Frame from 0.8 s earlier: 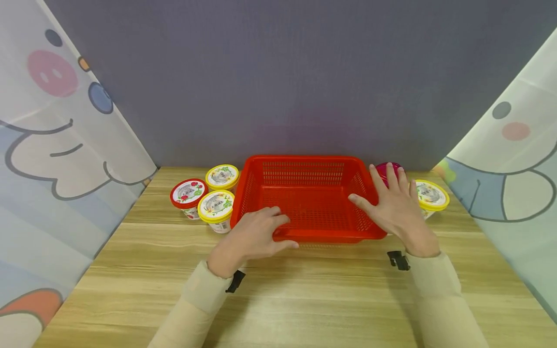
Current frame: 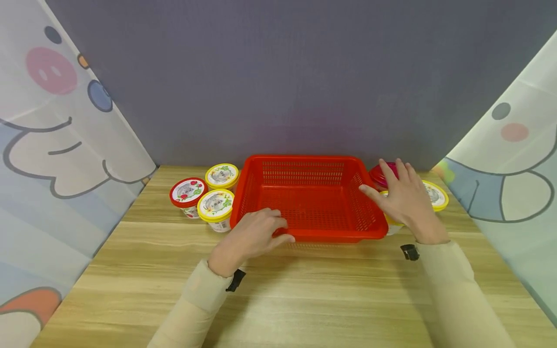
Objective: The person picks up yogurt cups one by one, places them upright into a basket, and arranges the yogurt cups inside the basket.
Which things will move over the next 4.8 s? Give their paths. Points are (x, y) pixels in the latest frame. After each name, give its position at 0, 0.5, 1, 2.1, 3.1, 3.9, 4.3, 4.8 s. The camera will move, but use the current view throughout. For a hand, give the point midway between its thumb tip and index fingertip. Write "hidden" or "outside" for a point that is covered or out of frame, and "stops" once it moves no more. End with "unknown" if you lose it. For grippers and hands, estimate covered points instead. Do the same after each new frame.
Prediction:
yogurt cup with magenta lid: (385, 179) (385, 179) (385, 179) (385, 179) (384, 179) (385, 177) (388, 172) (389, 163)

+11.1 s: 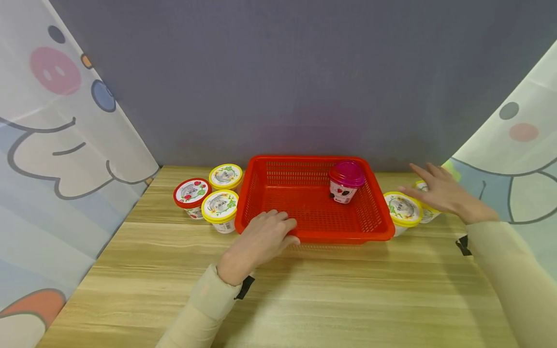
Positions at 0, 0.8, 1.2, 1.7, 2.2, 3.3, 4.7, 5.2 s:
yogurt cup with yellow lid: (428, 202) (428, 202) (429, 201) (429, 201) (431, 193) (420, 177) (384, 173) (368, 181)
right hand: (413, 176) (422, 185) (422, 187) (422, 186) (427, 179) (418, 162) (380, 159) (361, 169)

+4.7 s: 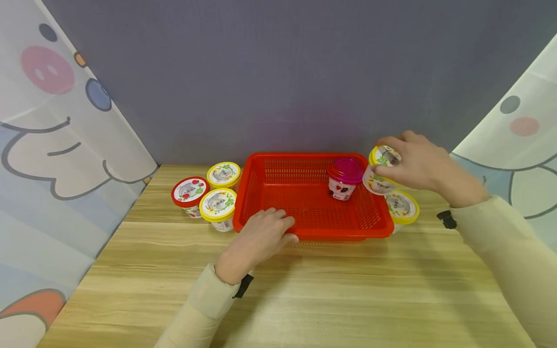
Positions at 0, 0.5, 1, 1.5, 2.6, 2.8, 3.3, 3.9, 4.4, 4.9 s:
yogurt cup with yellow lid: (383, 170) (366, 179) (354, 191) (346, 201) (345, 212) stops
right hand: (378, 156) (360, 167) (348, 182) (339, 192) (332, 209) (333, 209) (331, 210) (333, 201) (340, 199) (356, 193)

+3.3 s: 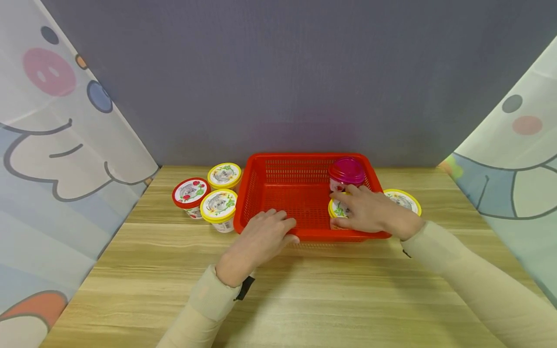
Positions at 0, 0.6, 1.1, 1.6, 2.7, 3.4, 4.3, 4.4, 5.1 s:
right hand: (332, 210) (334, 201) (341, 199) (357, 194) (388, 190) (397, 200) (386, 208) (385, 208) (388, 203)

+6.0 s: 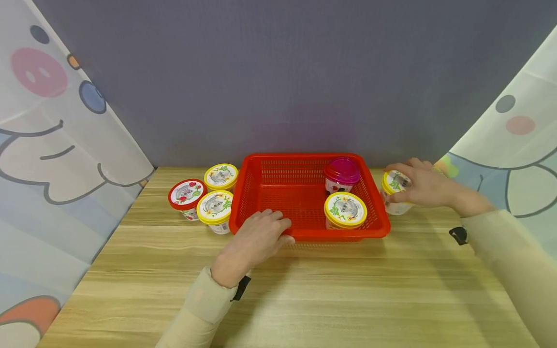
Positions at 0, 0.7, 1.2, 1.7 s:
yogurt cup with yellow lid: (398, 192) (395, 179) (389, 172) (373, 165)
right hand: (390, 186) (389, 172) (382, 162) (363, 156)

